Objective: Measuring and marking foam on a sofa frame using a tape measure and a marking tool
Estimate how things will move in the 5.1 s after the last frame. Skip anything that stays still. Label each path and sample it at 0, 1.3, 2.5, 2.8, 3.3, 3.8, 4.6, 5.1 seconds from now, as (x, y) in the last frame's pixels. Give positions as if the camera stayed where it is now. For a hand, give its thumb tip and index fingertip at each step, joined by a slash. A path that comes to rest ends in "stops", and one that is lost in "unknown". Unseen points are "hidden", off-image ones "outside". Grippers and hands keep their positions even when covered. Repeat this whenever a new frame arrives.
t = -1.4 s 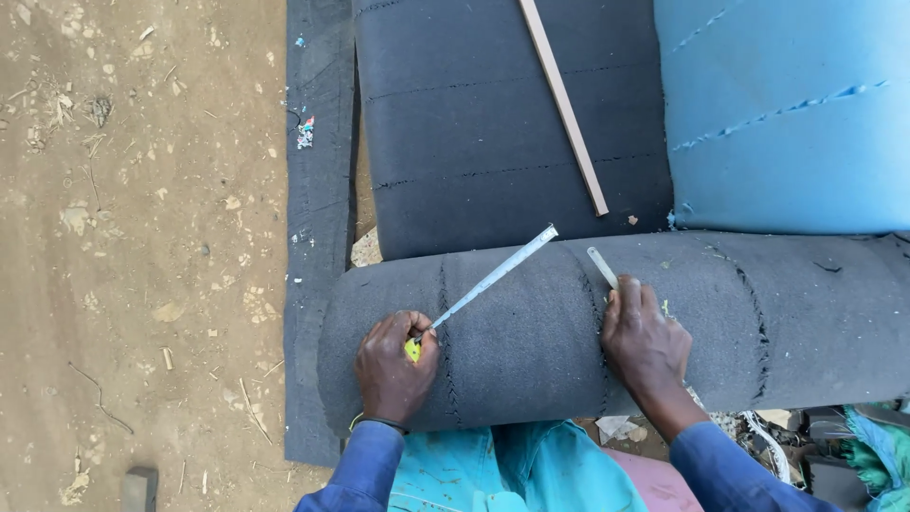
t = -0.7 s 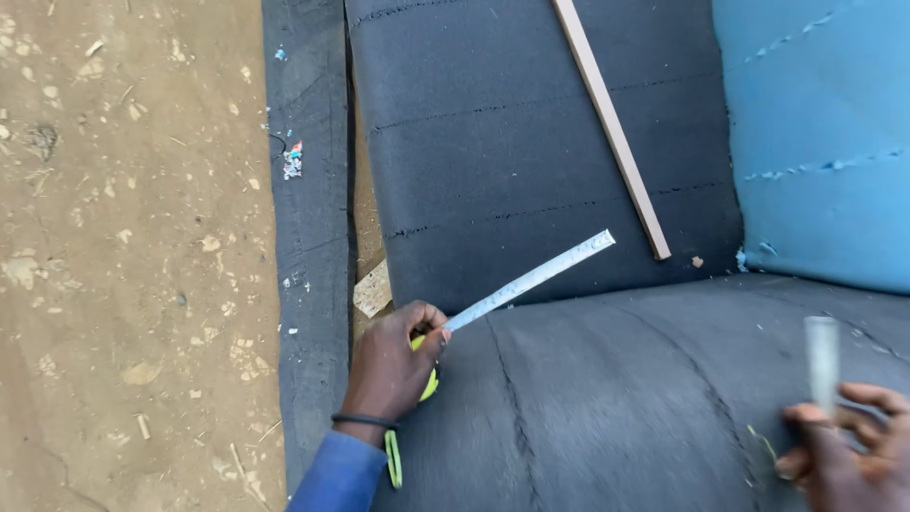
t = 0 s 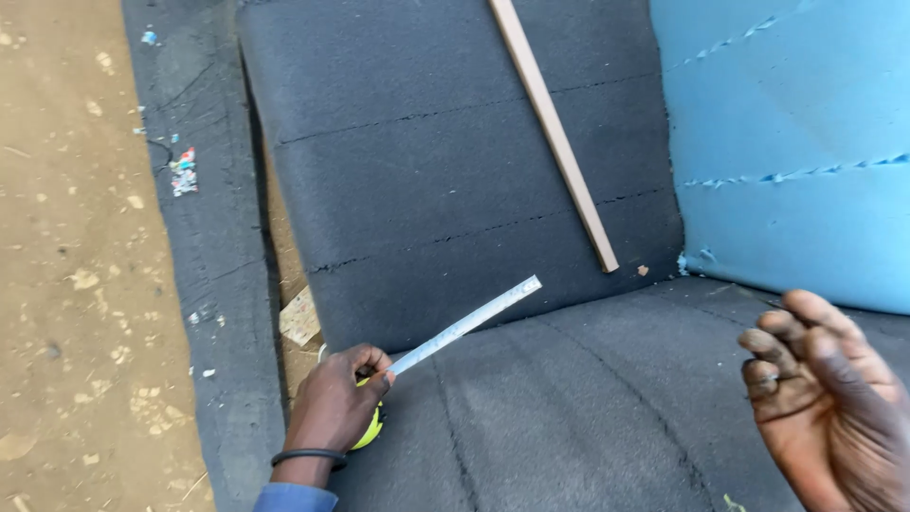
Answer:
yellow tape measure: (368, 420) (497, 327) (479, 337) (478, 335) (510, 316) (469, 326) outside outside
long thin blade with wrapped handle: hidden (727, 237) (681, 250) (695, 219) (697, 261) (699, 312) outside outside
left hand: (388, 372)/(384, 383) (498, 313)/(502, 326) (506, 315)/(510, 325) (507, 315)/(512, 325) (513, 308)/(519, 313) (468, 281)/(476, 294) outside outside
right hand: (813, 337)/(791, 298) (673, 247)/(663, 276) (653, 265)/(647, 274) (659, 243)/(653, 265) (784, 291)/(748, 284) (688, 322)/(676, 311) outside outside

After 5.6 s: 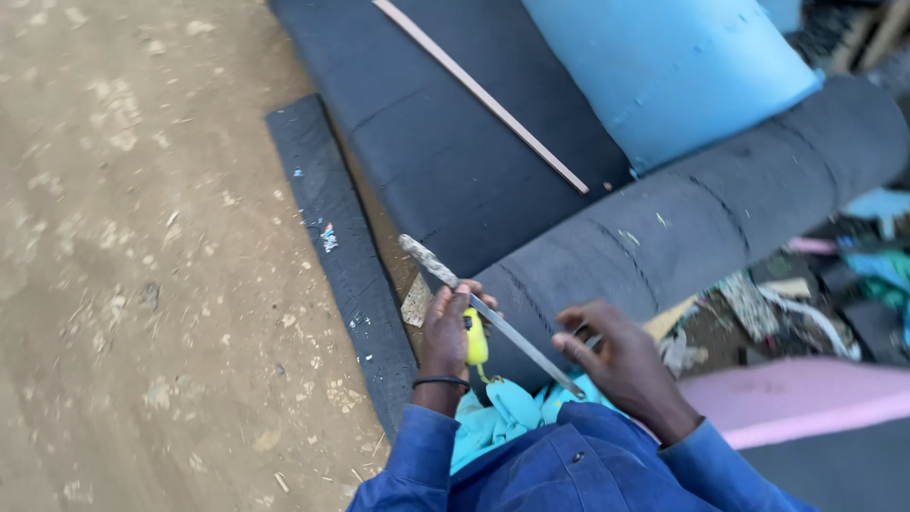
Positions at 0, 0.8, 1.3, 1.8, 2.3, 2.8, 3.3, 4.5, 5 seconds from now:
yellow tape measure: (475, 338) (537, 339) (543, 360) (546, 371) (545, 380) (546, 390) (533, 430) (412, 422) (261, 363)
long thin blade with wrapped handle: (486, 311) (563, 309) (571, 325) (575, 336) (573, 350) (576, 360) (573, 375) (699, 227) (359, 232)
left hand: (465, 288)/(476, 291) (563, 285)/(574, 296) (577, 306)/(587, 321) (581, 320)/(591, 333) (574, 329)/(587, 345) (583, 340)/(593, 354) (570, 400)/(566, 342) (432, 400)/(436, 418) (271, 327)/(278, 342)
right hand: (556, 344)/(557, 322) (572, 350)/(583, 326) (565, 350)/(566, 339) (577, 362)/(570, 356) (663, 390)/(670, 369) (565, 377)/(571, 373) (545, 401)/(549, 405) (663, 232)/(661, 232) (351, 248)/(356, 242)

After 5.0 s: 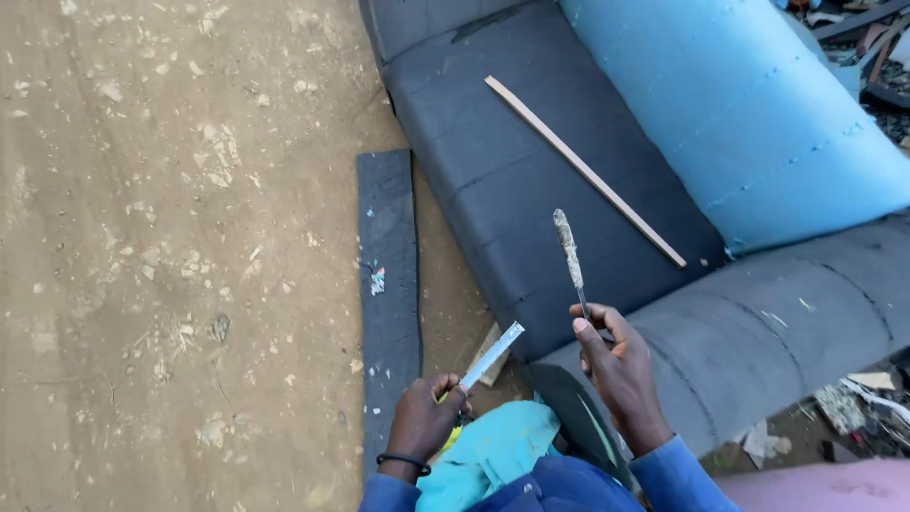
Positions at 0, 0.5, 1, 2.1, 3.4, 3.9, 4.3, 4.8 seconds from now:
yellow tape measure: (451, 424) (357, 358) (330, 198) outside outside outside outside outside
long thin blade with wrapped handle: (583, 306) (455, 243) (406, 109) outside outside outside outside outside
left hand: (461, 387)/(466, 403) (366, 314)/(375, 325) (337, 164)/(345, 176) outside outside outside outside outside
right hand: (580, 321)/(571, 314) (454, 257)/(450, 251) (413, 88)/(398, 98) outside outside outside outside outside

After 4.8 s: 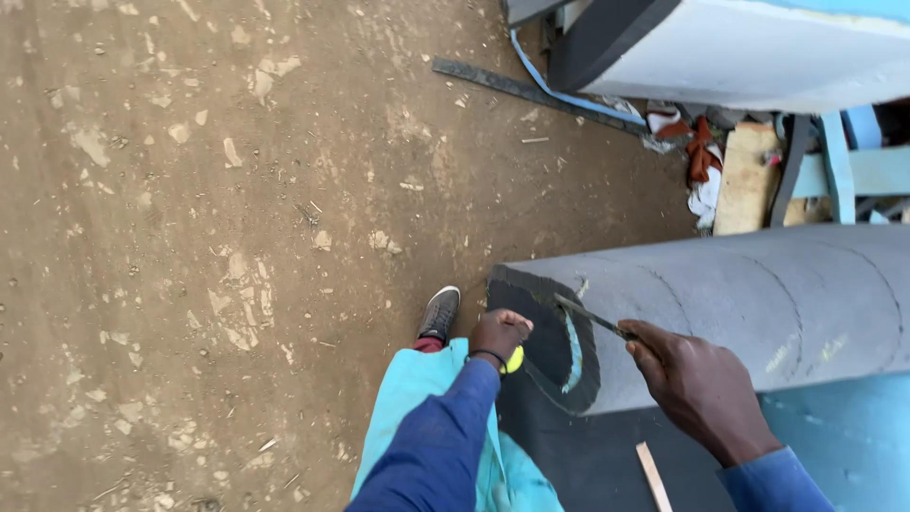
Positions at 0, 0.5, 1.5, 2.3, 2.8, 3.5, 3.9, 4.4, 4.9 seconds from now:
yellow tape measure: (513, 357) (563, 348) (552, 349) (551, 349) (564, 351) (558, 350) (569, 368) stops
long thin blade with wrapped handle: (609, 326) (597, 309) (605, 316) (593, 311) (590, 322) (607, 340) (583, 329) (574, 327) (573, 328)
left hand: (529, 327)/(526, 328) (577, 312)/(570, 319) (559, 318)/(564, 313) (561, 316)/(562, 316) (572, 316)/(572, 317) (560, 313)/(561, 316) (575, 333)/(570, 331) (579, 327)/(579, 330) (574, 324)/(573, 333)
right hand: (633, 347)/(621, 328) (623, 316)/(616, 305) (631, 345)/(633, 336) (603, 327)/(610, 337) (611, 345)/(618, 343) (641, 354)/(630, 343) (608, 352)/(603, 334) (605, 373)/(597, 353) (602, 372)/(593, 342)

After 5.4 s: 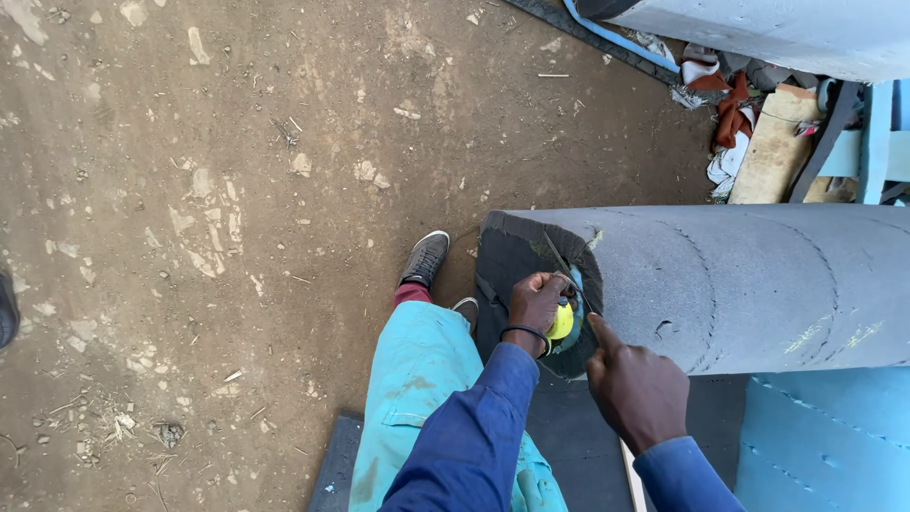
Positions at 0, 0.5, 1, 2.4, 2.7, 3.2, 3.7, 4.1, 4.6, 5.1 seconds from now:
yellow tape measure: (560, 320) (549, 316) (533, 318) (544, 376) stops
long thin blade with wrapped handle: (579, 292) (582, 305) (607, 414) (573, 400) (570, 402) (574, 412) (576, 417) (568, 358) (565, 337) (563, 335)
left hand: (564, 277)/(567, 285) (546, 272)/(548, 285) (532, 283)/(525, 277) (563, 353)/(565, 350) (561, 352)/(562, 346) (565, 348)/(563, 344) (577, 350)/(565, 351) (562, 352)/(559, 354) stops
right hand: (600, 348)/(598, 314) (603, 361)/(602, 326) (663, 484)/(659, 426) (567, 438)/(576, 441) (565, 463)/(576, 469) (569, 469)/(583, 477) (572, 469)/(583, 476) (568, 421)/(579, 430) (565, 405)/(575, 410) (567, 403)/(576, 409)

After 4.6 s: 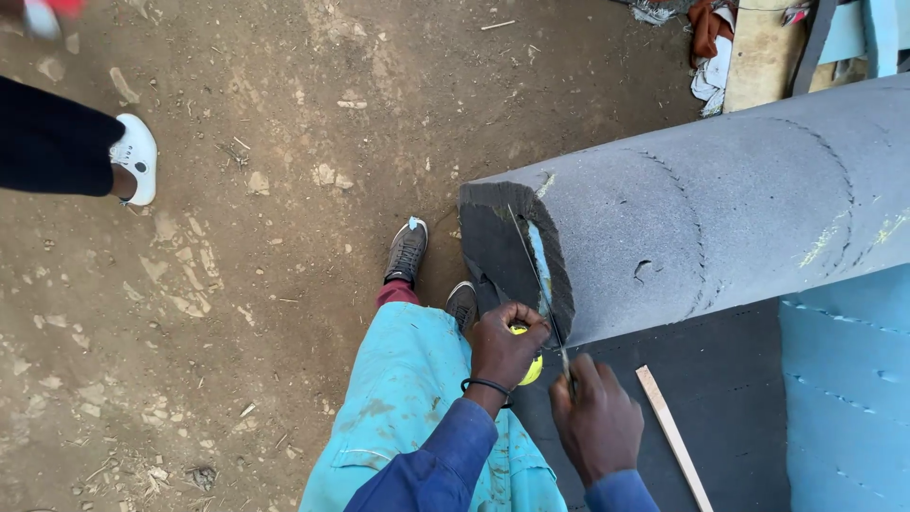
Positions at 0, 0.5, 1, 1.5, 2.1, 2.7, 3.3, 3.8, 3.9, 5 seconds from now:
yellow tape measure: (529, 363) (529, 362) (528, 363) (526, 367) (526, 364) (524, 363) (524, 368) (521, 368) (520, 370) (510, 369)
long thin blade with wrapped handle: (547, 306) (545, 304) (548, 310) (576, 405) (573, 392) (565, 366) (550, 333) (551, 341) (544, 322) (547, 338)
left hand: (544, 326)/(540, 326) (540, 329)/(537, 329) (538, 329)/(534, 330) (553, 320)/(535, 312) (542, 321)/(536, 319) (536, 321)/(532, 320) (532, 322)/(526, 323) (529, 326)/(523, 324) (529, 326)/(523, 325) (517, 327)/(512, 329)
right hand: (561, 381)/(572, 384) (562, 379)/(574, 384) (561, 391)/(573, 393) (583, 461)/(594, 468) (581, 455)/(589, 461) (576, 436)/(591, 441) (563, 404)/(576, 410) (560, 406)/(572, 411) (556, 392)/(568, 395) (558, 407)/(570, 405)

